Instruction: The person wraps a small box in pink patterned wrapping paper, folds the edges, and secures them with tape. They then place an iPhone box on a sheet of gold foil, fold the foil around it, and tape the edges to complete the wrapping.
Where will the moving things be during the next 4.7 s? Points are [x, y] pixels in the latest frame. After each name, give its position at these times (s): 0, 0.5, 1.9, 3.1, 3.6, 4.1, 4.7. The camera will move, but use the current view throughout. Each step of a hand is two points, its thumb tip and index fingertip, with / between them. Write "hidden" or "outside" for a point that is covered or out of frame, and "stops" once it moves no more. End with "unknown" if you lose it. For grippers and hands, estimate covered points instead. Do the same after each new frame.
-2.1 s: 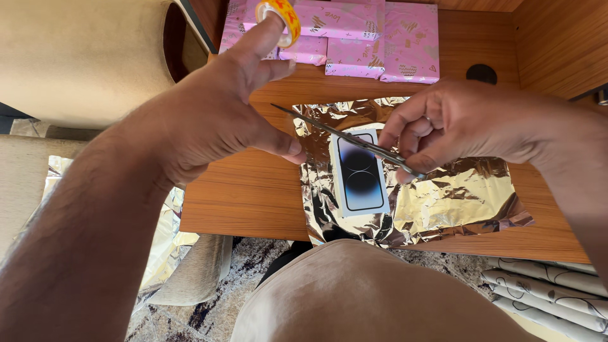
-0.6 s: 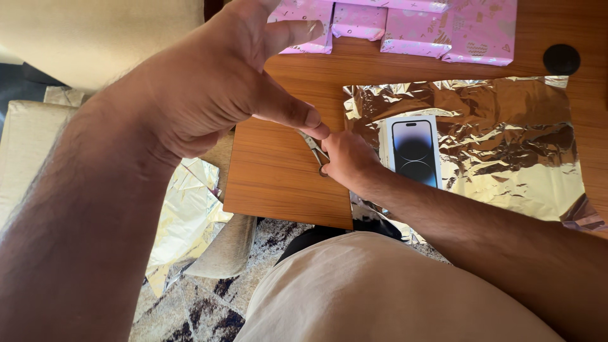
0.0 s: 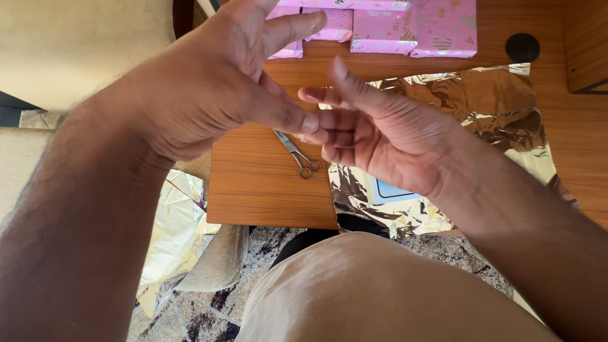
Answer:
small orange tape roll: hidden outside [269, 56] [364, 68] [300, 99] [272, 142] [282, 146]
left hand: [306, 128]/outside [335, 75]/outside [291, 99]/[273, 35] [343, 117]/[344, 116] [294, 135]/[294, 134] [275, 161]/[265, 168] [281, 166]/[259, 179]
right hand: [342, 70]/[314, 105] [346, 87]/[354, 60] [409, 82]/[423, 49] [346, 85]/[412, 18] [287, 110]/[311, 58] [271, 154]/[259, 120] [281, 163]/[284, 122]

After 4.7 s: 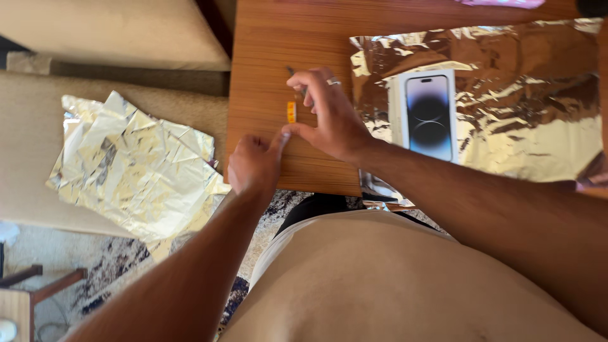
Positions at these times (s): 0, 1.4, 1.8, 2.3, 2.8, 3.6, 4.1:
small orange tape roll: [292, 112] [259, 96] stops
white iPhone box: [427, 119] [427, 119] [427, 119] [412, 125] [416, 105] [411, 100] [417, 98]
pink wrapping paper sheet with foil backing: [480, 109] [508, 118] [510, 117] [499, 105] [484, 108] [478, 107] [487, 99]
left hand: [289, 134]/[265, 149] [414, 125]/[394, 112] [395, 136]/[405, 113] [392, 111]/[428, 112] [392, 111]/[423, 106] [386, 107]/[417, 93] [392, 102]/[426, 92]
right hand: [290, 131]/[295, 84] [549, 146]/[589, 120] [544, 146]/[579, 120] [444, 122]/[464, 119] [408, 110]/[428, 115] [411, 111]/[432, 117] [409, 108]/[443, 108]

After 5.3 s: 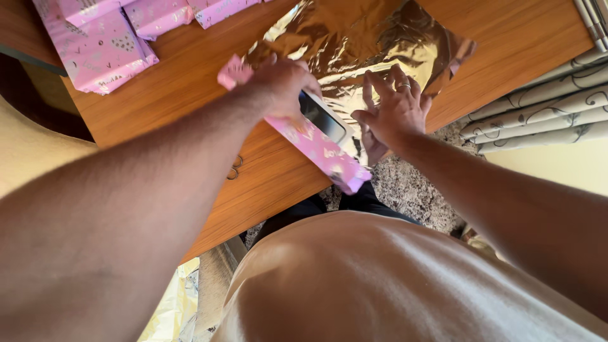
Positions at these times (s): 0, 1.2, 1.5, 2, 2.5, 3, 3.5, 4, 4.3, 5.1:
white iPhone box: [318, 116] [315, 139] [327, 145] [326, 139] [322, 124] [322, 95] [331, 95] [317, 101] [322, 98] [327, 100]
pink wrapping paper sheet with foil backing: [347, 81] [336, 86] [336, 92] [340, 82] [321, 58] [304, 37] [302, 35] [300, 37] [303, 35] [309, 41]
left hand: [299, 134]/[316, 100] [299, 112]/[298, 107] [258, 87]/[233, 90] [291, 54]/[273, 62] [243, 67]/[239, 83] [205, 40]/[201, 55] [258, 102]/[246, 87] [327, 164]/[301, 112] [317, 156]/[296, 101] [319, 149]/[300, 107]
right hand: [355, 118]/[370, 72] [337, 188]/[343, 126] [389, 107]/[426, 93] [404, 60]/[410, 67] [398, 24]/[407, 34] outside [388, 89]/[392, 82] [377, 140]/[336, 89] [370, 138]/[336, 87] [367, 127]/[339, 87]

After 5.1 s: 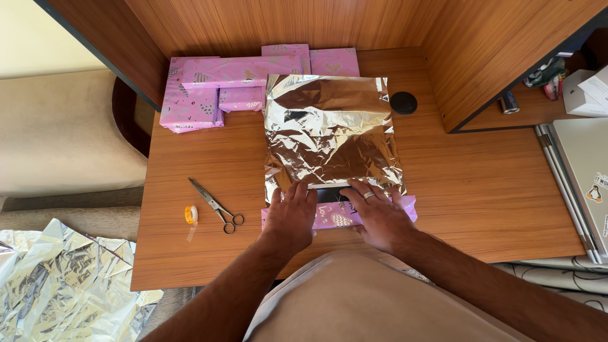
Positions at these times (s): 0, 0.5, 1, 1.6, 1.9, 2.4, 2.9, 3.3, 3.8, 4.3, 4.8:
white iPhone box: [330, 196] [329, 197] [329, 197] [329, 197] [326, 196] [328, 198] [329, 216] hidden hidden hidden hidden
pink wrapping paper sheet with foil backing: [333, 152] [333, 154] [333, 152] [332, 154] [330, 152] [329, 156] [329, 169] [330, 177] [329, 179] [313, 175] [314, 173]
left hand: [311, 232]/[309, 193] [309, 250]/[307, 191] [288, 264]/[282, 197] [306, 251]/[307, 189] [304, 250]/[305, 188] [301, 239]/[304, 182] [300, 236]/[302, 216] [303, 222]/[302, 192] [299, 204]/[292, 182] [268, 184]/[261, 179] [269, 175]/[273, 173]
right hand: [356, 230]/[344, 191] [354, 233]/[345, 193] [374, 244]/[360, 197] [352, 242]/[336, 187] [352, 236]/[335, 187] [353, 240]/[336, 185] [356, 230]/[347, 209] [356, 218]/[354, 193] [384, 194]/[387, 189] [382, 179]/[383, 176] [320, 234]/[293, 189]

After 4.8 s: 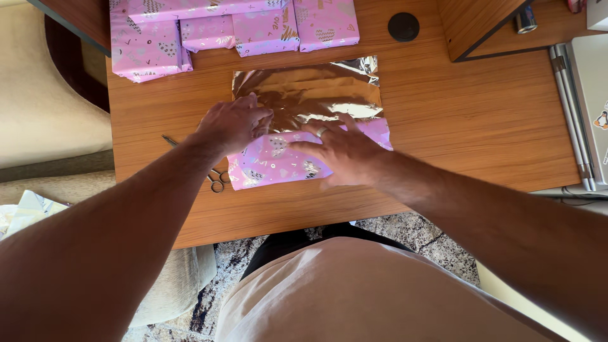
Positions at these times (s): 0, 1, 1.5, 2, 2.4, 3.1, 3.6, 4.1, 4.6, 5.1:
pink wrapping paper sheet with foil backing: [309, 123] [335, 128] [338, 131] [338, 129] [336, 125] [340, 126] [337, 129] [346, 143] [354, 148] [349, 140]
left hand: [258, 130]/[262, 127] [264, 155]/[267, 146] [248, 138]/[255, 129] [351, 162]/[326, 134] [359, 166]/[339, 127] [354, 203]/[344, 125] [331, 212]/[323, 141] [320, 202]/[329, 143] [326, 197]/[328, 129] [322, 179]/[325, 144]
right hand: [321, 191]/[287, 144] [364, 184]/[330, 141] [360, 192]/[336, 135] [352, 159]/[345, 115] [340, 126]/[321, 115] [334, 123]/[322, 118] [360, 165]/[349, 123] [385, 196]/[357, 150] [394, 190]/[369, 154] [384, 168]/[369, 139]

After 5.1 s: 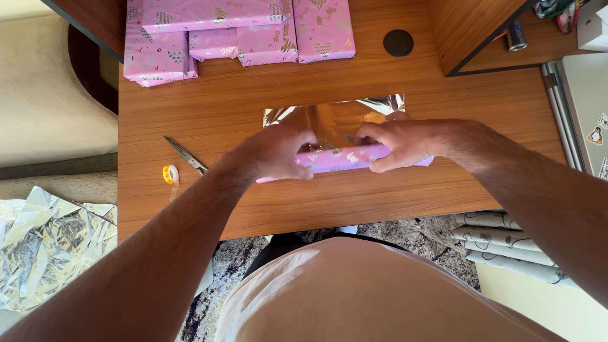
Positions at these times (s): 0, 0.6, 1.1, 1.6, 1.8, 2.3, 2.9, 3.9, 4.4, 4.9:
small orange tape roll: [170, 174] [170, 174] [170, 174] [170, 174] [170, 174] [170, 174] [170, 174] [176, 173] [197, 173] [206, 180]
left hand: [310, 179]/[315, 145] [312, 150]/[309, 109] [315, 146]/[306, 117] [311, 134]/[306, 105] [311, 134]/[308, 103] [311, 133]/[314, 122] [303, 117]/[303, 108] [185, 180]/[176, 176] [189, 183]/[188, 167] [196, 191]/[189, 171]
right hand: [372, 170]/[359, 142] [364, 145]/[360, 113] [358, 133]/[364, 112] [355, 122]/[360, 108] [354, 123]/[358, 117] [354, 133]/[354, 121] [354, 130]/[354, 119] [356, 173]/[358, 155] [329, 190]/[328, 171] [309, 197]/[306, 177]

